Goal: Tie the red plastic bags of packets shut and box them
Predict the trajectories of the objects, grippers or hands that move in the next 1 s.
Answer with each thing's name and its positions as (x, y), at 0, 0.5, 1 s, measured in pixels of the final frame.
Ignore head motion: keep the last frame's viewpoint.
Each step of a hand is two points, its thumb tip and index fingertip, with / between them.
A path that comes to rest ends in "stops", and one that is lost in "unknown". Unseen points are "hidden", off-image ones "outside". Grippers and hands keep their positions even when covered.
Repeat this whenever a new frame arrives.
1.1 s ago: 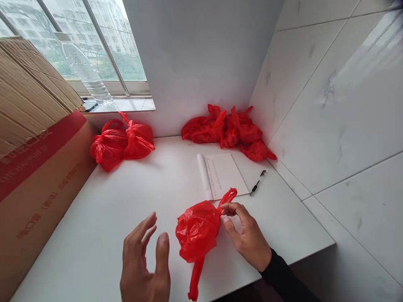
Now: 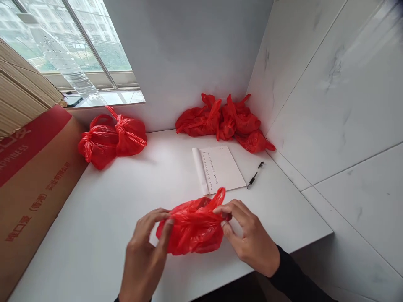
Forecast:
left hand: (173, 221)/(172, 217) (170, 225)/(171, 222) (173, 236)/(163, 234)
right hand: (228, 225)/(215, 216) (228, 211)/(226, 213) (242, 220)/(242, 208)

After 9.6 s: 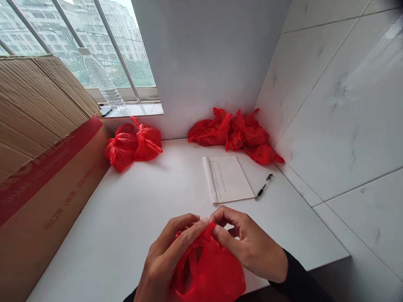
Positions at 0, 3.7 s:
red plastic bag of packets: (210, 268) (173, 138)
red plastic bag of packets: (202, 133) (183, 162)
left hand: (194, 242)/(213, 226) (175, 174)/(176, 171)

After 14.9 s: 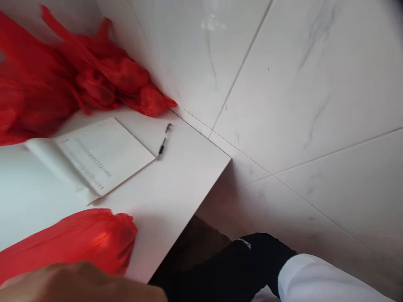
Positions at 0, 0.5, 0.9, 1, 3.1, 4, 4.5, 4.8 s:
red plastic bag of packets: (31, 92) (31, 92) (31, 92) (31, 92) (31, 92) outside outside hidden

